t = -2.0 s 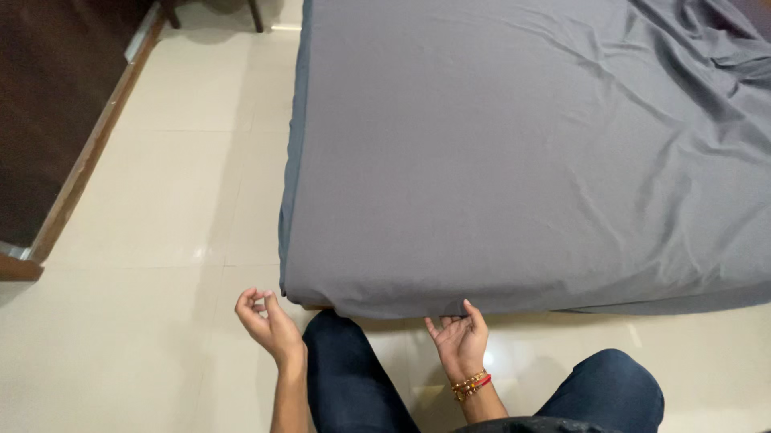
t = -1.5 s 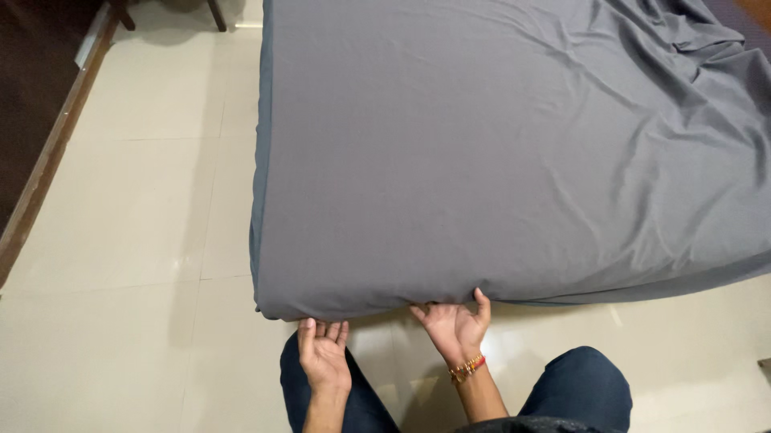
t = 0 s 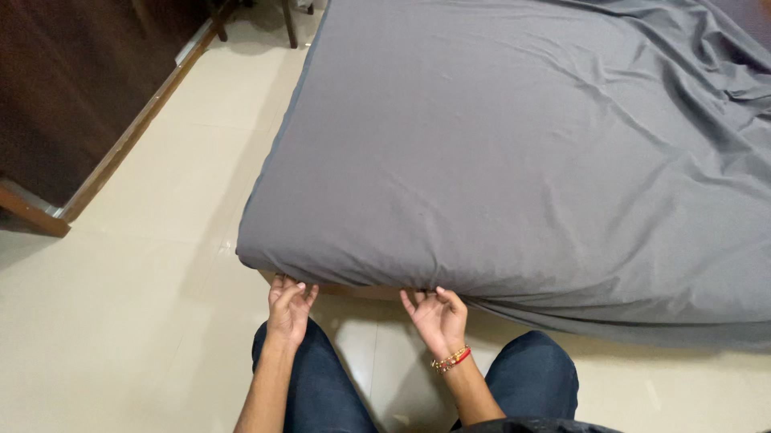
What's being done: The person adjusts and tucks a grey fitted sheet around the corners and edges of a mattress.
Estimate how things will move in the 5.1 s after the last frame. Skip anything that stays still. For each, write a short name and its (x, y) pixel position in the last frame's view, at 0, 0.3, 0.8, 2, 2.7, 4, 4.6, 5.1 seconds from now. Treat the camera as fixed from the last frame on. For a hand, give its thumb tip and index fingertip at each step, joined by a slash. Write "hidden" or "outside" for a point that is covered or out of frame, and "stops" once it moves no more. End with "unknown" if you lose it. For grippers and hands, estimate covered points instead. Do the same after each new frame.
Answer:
grey fitted sheet: (518, 162) (514, 161) (506, 158) (468, 150) (490, 150) (532, 169) (538, 160) (526, 157)
left hand: (300, 287)/(291, 268) (273, 291)/(252, 279) (308, 285)/(323, 242) (267, 230)/(242, 212) (248, 236)/(235, 246) (423, 265)/(441, 254) (420, 263)/(436, 251) (381, 285)/(394, 252)
right hand: (440, 289)/(442, 297) (435, 314)/(435, 300) (384, 316)/(410, 287) (332, 296)/(331, 267) (336, 282)/(339, 234) (503, 281)/(487, 266) (522, 284)/(498, 279) (439, 294)/(460, 252)

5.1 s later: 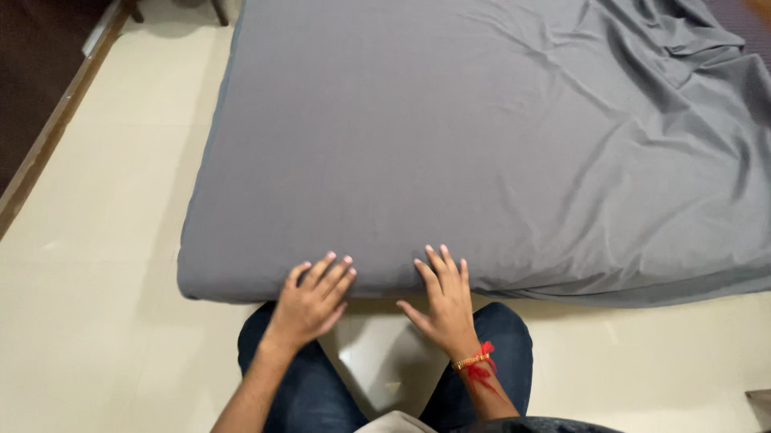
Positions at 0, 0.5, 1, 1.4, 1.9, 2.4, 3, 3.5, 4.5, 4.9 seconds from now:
grey fitted sheet: (476, 150) (460, 153) (445, 151) (439, 146) (450, 151) (479, 148) (451, 133) (505, 126) (530, 133) (513, 135)
left hand: (341, 299)/(350, 266) (274, 284)/(285, 268) (234, 302)/(220, 266) (203, 296)/(199, 289) (210, 298)/(208, 307) (302, 318)/(296, 313) (468, 241)/(465, 204) (464, 240)/(466, 206) (464, 238)/(466, 203) (481, 206)/(475, 177)
right hand: (401, 303)/(418, 258) (377, 295)/(372, 257) (352, 299)/(346, 258) (326, 310)/(322, 268) (324, 310)/(321, 266) (410, 312)/(435, 280) (562, 287)/(557, 291) (584, 264)/(610, 245) (668, 227)/(688, 218) (661, 228)/(681, 214)

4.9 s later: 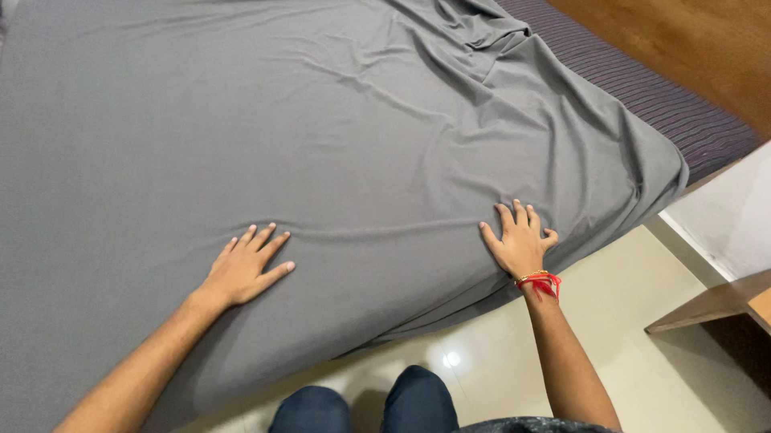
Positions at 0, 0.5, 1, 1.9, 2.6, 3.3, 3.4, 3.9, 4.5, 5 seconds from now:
grey fitted sheet: (307, 180) (311, 174) (296, 151) (302, 154) (312, 153) (357, 135) (360, 136) (388, 141) (433, 145) (477, 126)
left hand: (291, 268)/(285, 234) (312, 215)/(304, 188) (309, 213)/(302, 185) (291, 155)/(274, 136) (292, 164)/(274, 139) (307, 162)/(307, 150) (358, 191)/(351, 170) (404, 220)/(398, 188) (397, 222)/(397, 187) (390, 222)/(387, 187)
right hand: (484, 227)/(499, 207) (483, 227)/(504, 207) (400, 189)/(413, 168) (355, 178)/(372, 147) (364, 142)/(384, 124) (480, 220)/(499, 197) (478, 219)/(496, 196) (538, 203)/(550, 185) (595, 199)/(606, 177) (660, 151)/(694, 127)

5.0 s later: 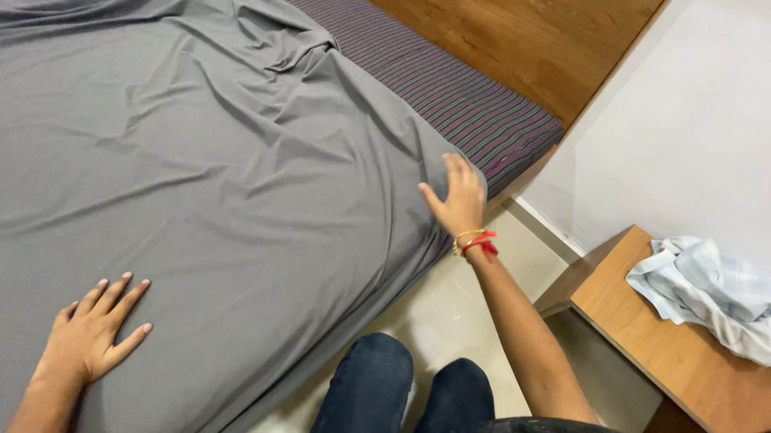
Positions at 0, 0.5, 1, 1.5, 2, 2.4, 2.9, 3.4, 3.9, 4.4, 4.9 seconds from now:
grey fitted sheet: (205, 204) (193, 144) (214, 104) (235, 103) (314, 141) (330, 144) (358, 147) (358, 133) (347, 132) (340, 129) (317, 113)
left hand: (148, 328)/(142, 285) (329, 189)/(294, 157) (330, 163)/(338, 148) (361, 164)/(355, 155) (379, 173)/(371, 154) (385, 179)/(379, 159) (389, 183)/(383, 163) (389, 185)/(383, 166) (385, 172)/(383, 159) stops
right hand: (421, 187)/(448, 155) (344, 222)/(339, 208) (350, 133)/(338, 142) (386, 171)/(383, 168) (560, 115)/(562, 125) (568, 131)/(572, 138) (571, 139)/(577, 138) (578, 139)/(567, 125) (535, 116)/(548, 113) (526, 98)/(531, 98) (432, 95)/(443, 72)

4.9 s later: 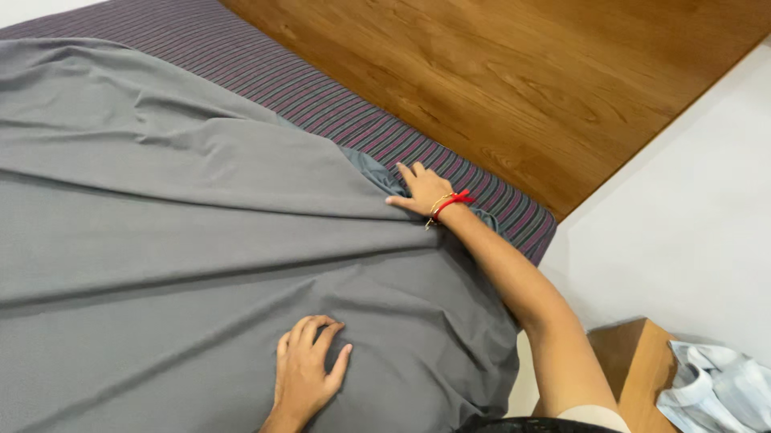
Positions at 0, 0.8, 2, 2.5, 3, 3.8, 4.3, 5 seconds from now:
grey fitted sheet: (235, 247) (181, 248) (156, 328) outside outside outside outside outside
left hand: (347, 349)/(338, 325) (357, 351)/(342, 311) (354, 358)/(343, 316) outside outside outside outside outside
right hand: (391, 199)/(401, 165) (399, 133)/(403, 126) (436, 366)/(427, 321) (458, 310)/(451, 279) (442, 292)/(445, 266) outside outside outside

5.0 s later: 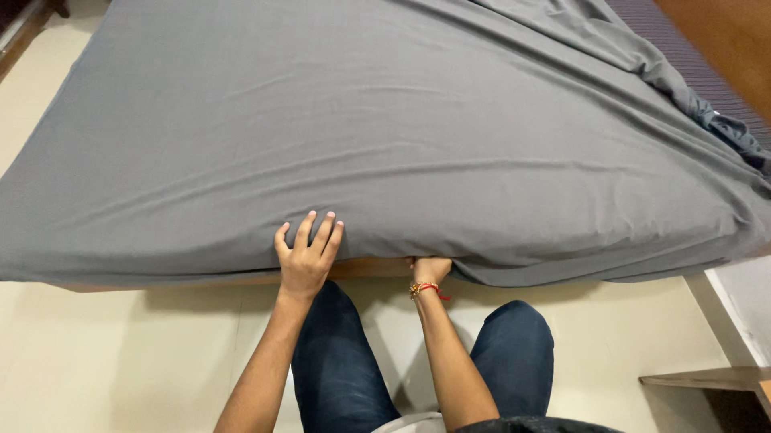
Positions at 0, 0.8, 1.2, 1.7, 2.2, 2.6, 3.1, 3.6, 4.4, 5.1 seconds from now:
grey fitted sheet: (379, 138) (352, 142) (355, 140) (353, 143) (349, 134) (336, 128) (334, 132) (357, 134) (394, 133) (421, 129)
left hand: (331, 236)/(338, 221) (331, 257)/(336, 239) (270, 289)/(259, 271) (265, 286)/(259, 272) (234, 294)/(221, 271) (198, 304)/(181, 285) (170, 292)/(152, 288) (112, 280)/(107, 277) (392, 286)/(385, 272) (438, 262)/(429, 259)
right hand: (423, 248)/(419, 251) (353, 297)/(354, 278) (279, 313)/(281, 273) (268, 316)/(268, 274) (260, 301)/(242, 269) (246, 313)/(240, 269) (239, 314)/(239, 269) (237, 315)/(242, 278) (494, 280)/(483, 280) (543, 245)/(502, 225)

